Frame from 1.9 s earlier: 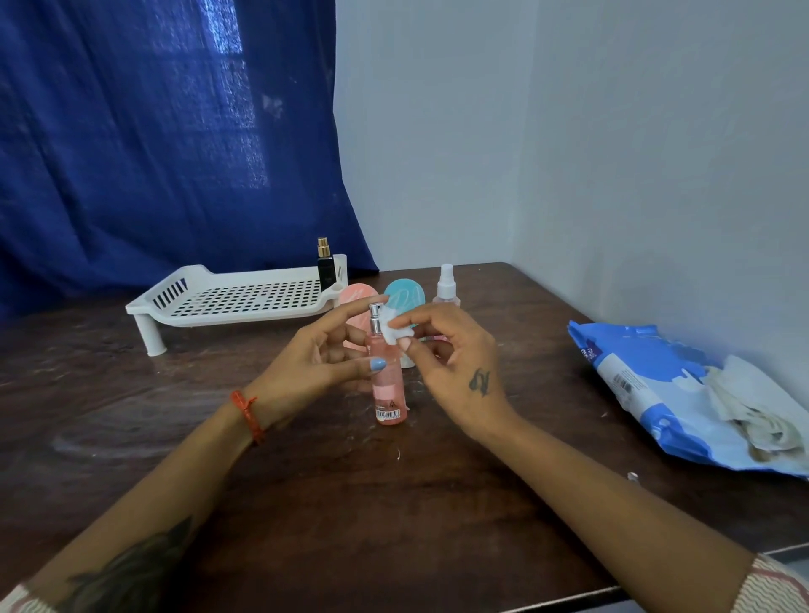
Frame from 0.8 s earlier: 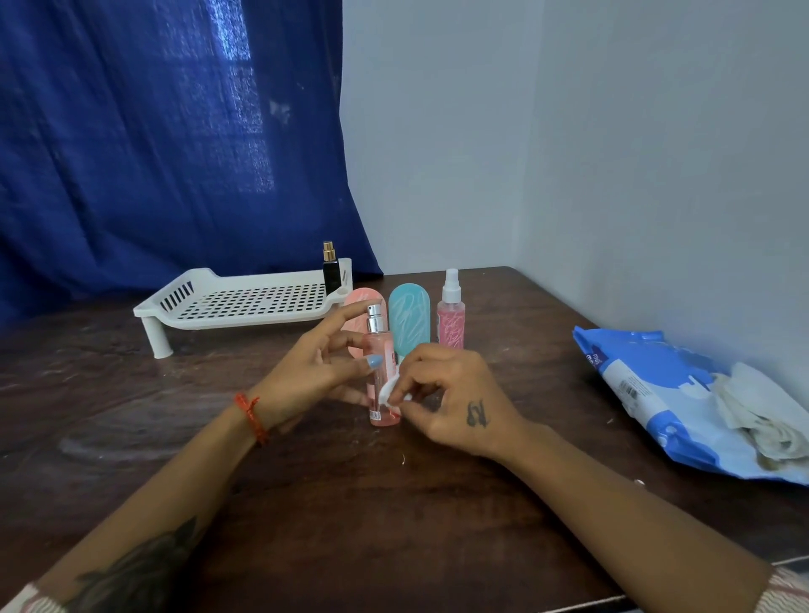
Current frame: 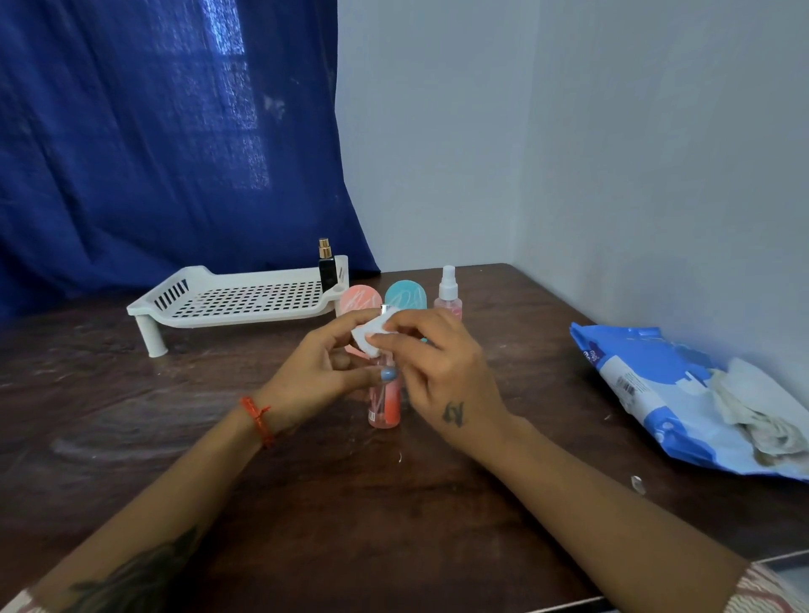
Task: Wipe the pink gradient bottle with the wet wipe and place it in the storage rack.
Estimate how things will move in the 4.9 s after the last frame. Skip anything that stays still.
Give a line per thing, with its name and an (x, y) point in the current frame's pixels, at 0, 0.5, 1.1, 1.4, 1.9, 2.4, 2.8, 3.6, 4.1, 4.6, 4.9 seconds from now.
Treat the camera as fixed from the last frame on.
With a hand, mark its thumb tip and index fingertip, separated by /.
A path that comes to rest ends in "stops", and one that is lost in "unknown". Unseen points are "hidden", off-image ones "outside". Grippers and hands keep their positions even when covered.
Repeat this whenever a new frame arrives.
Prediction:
pink gradient bottle with silver nozzle: (384, 378) (385, 372) (383, 360) (369, 338) (367, 334) (381, 371) stops
white wet wipe: (372, 332) (403, 333) (386, 341) (394, 382) (406, 381) (370, 307) (386, 325) (380, 324) (420, 329) (374, 320) (395, 323)
left hand: (392, 373)/(392, 306) (383, 374)/(388, 310) (376, 359)/(380, 304) (367, 337)/(366, 285) (362, 335)/(361, 280) (382, 366)/(374, 293) (384, 372)/(377, 294) (390, 374)/(376, 290) (382, 373)/(377, 290) stops
right hand: (395, 348)/(382, 332) (406, 333)/(399, 322) (395, 346)/(391, 334) (389, 367)/(389, 369) (405, 364)/(395, 353) (392, 343)/(382, 313) (407, 348)/(396, 329) (378, 308)/(367, 308) (416, 325)/(415, 317) (406, 354)/(392, 331) (419, 359)/(412, 336)

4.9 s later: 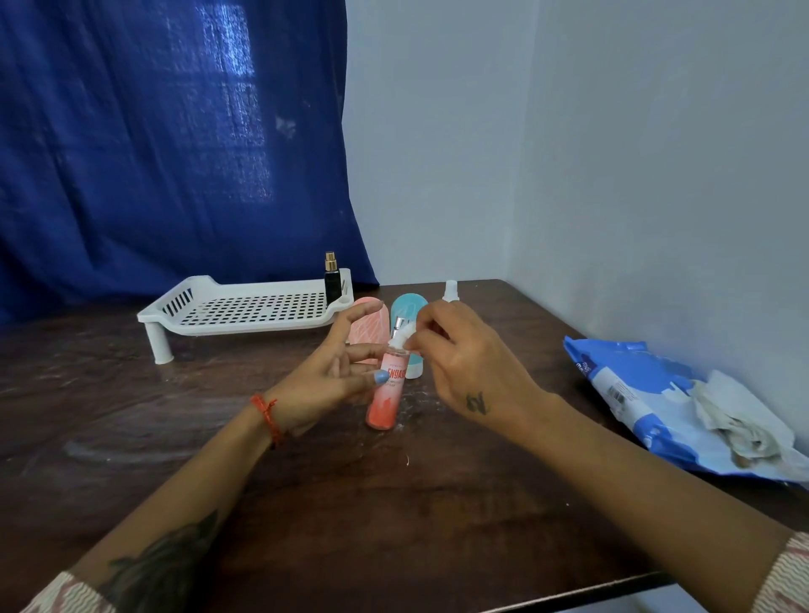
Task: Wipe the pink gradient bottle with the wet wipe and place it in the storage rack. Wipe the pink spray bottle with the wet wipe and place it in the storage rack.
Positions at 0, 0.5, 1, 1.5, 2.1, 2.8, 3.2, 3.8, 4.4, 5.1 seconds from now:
pink gradient bottle with silver nozzle: (391, 378) (391, 378) (392, 379) (378, 363) (296, 256) (306, 284) stops
white wet wipe: (403, 334) (432, 373) (440, 398) stops
pink spray bottle with white cap: (451, 292) (451, 292) (451, 292) (451, 292) (451, 292) (451, 292) (451, 292) (451, 292) (444, 320) (436, 347)
left hand: (389, 380)/(385, 303) (390, 381)/(388, 308) (388, 384)/(387, 312) (371, 358)/(378, 305) (265, 302)/(239, 282) (282, 312)/(259, 290) (282, 311)/(259, 290) (318, 295)/(289, 268) (367, 331)/(343, 284) (365, 326)/(348, 284)
right hand: (425, 368)/(420, 345) (439, 372)/(427, 358) (401, 375)/(378, 306) (386, 366)/(366, 339) (309, 254)/(288, 237) (310, 271)/(294, 263) (306, 277)/(287, 263) (352, 251)/(342, 204) (453, 316)/(445, 286) (432, 301)/(433, 286)

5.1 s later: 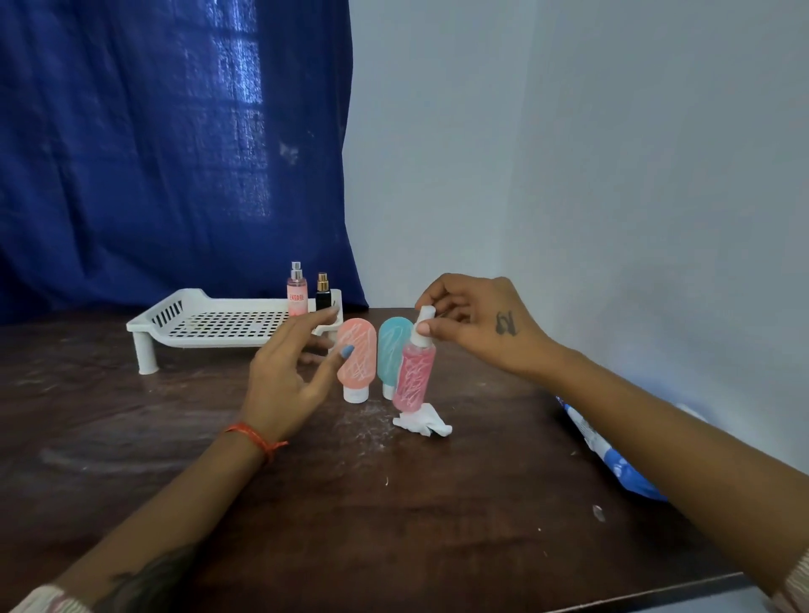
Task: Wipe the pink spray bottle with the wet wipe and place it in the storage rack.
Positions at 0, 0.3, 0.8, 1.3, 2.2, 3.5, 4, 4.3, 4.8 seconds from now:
white wet wipe: (423, 421) (423, 421) (423, 421) (421, 418) (386, 387) (383, 398) (384, 388) stops
pink spray bottle with white cap: (415, 364) (367, 397) (359, 397) (354, 394) (361, 400) stops
left hand: (354, 347)/(340, 306) (353, 344)/(353, 301) (363, 351)/(361, 323) (360, 351)/(360, 323) (361, 355)/(365, 325) stops
right hand: (419, 326)/(421, 311) (366, 355)/(371, 332) (382, 361)/(374, 338) (405, 427)/(391, 416) (375, 387)/(386, 356) (377, 394)/(369, 388) (377, 388)/(372, 373) (371, 392)/(371, 377) (379, 392)/(373, 380)

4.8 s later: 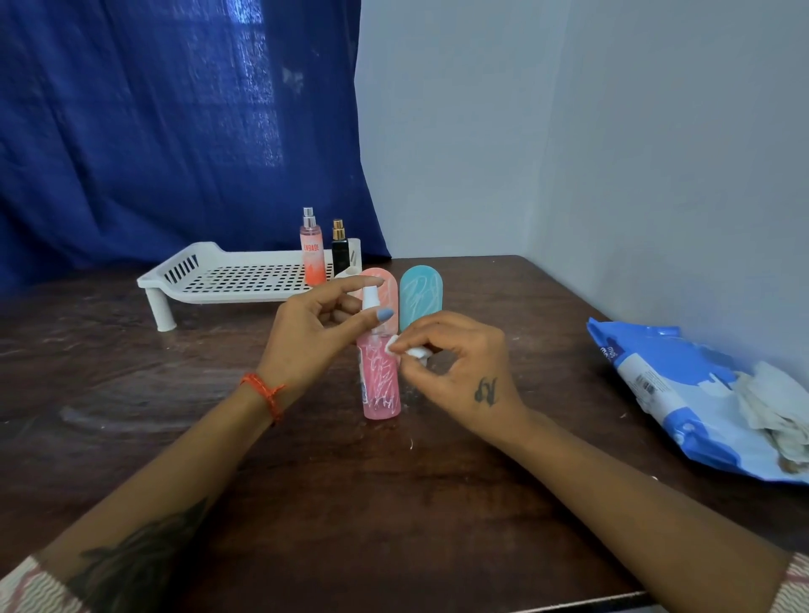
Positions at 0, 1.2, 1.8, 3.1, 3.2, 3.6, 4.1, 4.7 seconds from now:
left hand: (383, 311)/(379, 272) (378, 311)/(379, 274) (384, 312)/(380, 277) (371, 310)/(376, 280) stops

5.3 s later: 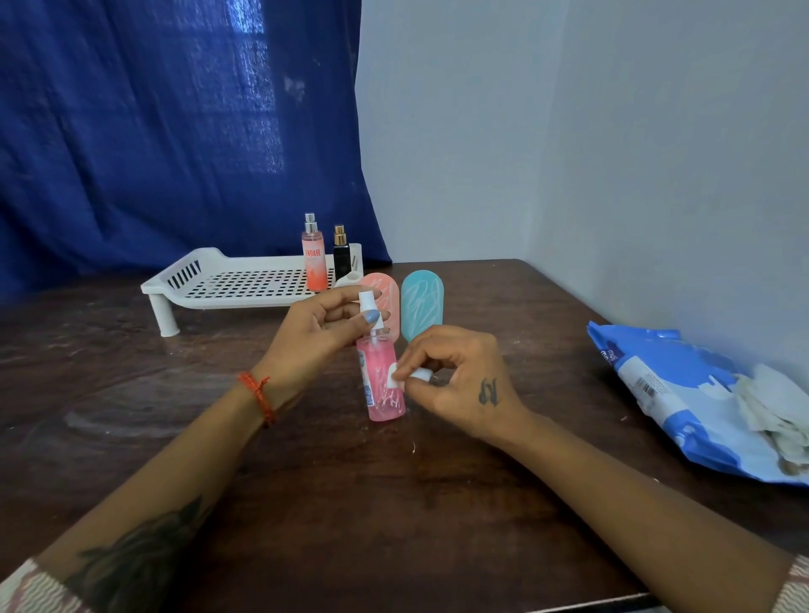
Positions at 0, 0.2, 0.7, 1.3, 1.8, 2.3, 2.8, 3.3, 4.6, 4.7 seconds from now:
white wet wipe: (404, 375) (403, 358) (396, 360) (393, 375) (387, 376) (401, 370) (402, 370) (399, 370) (397, 388) (394, 380)
right hand: (399, 374)/(394, 368) (396, 358)/(393, 345) (391, 364)/(388, 345) (391, 373)/(384, 360) (390, 378)/(381, 368) (396, 368)/(389, 360) (391, 372)/(387, 360) (387, 375)/(387, 361) (384, 390)/(383, 379) (382, 382)/(382, 370)

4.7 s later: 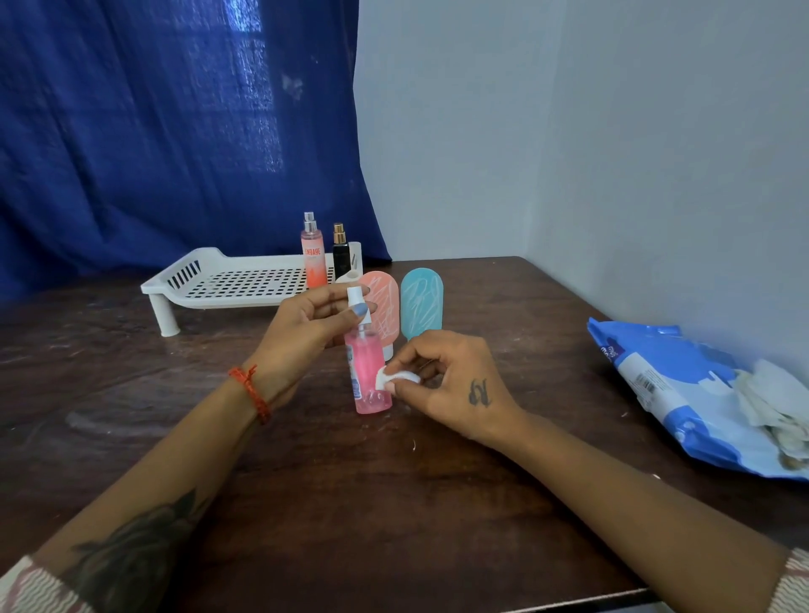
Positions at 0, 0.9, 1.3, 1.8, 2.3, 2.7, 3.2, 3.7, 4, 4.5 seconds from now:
white wet wipe: (394, 378) (396, 381) (392, 404) (385, 382) (380, 415) (400, 333) (357, 350) (390, 336) (393, 338) (392, 354)
left hand: (362, 306)/(369, 283) (367, 308)/(368, 286) (370, 306)/(369, 286) (374, 305)/(367, 287) (370, 302)/(362, 283) (370, 302)/(360, 292) (390, 305)/(361, 305) (384, 307)/(368, 305) (380, 317)/(386, 300) (370, 320)/(382, 289)
right hand: (382, 380)/(382, 368) (388, 382)/(386, 375) (384, 407)/(377, 402) (377, 391)/(379, 370) (398, 417)/(385, 416) (403, 342)/(405, 321) (377, 374)/(360, 351) (396, 328)/(388, 322) (390, 335)/(383, 324) (394, 342)/(385, 328)

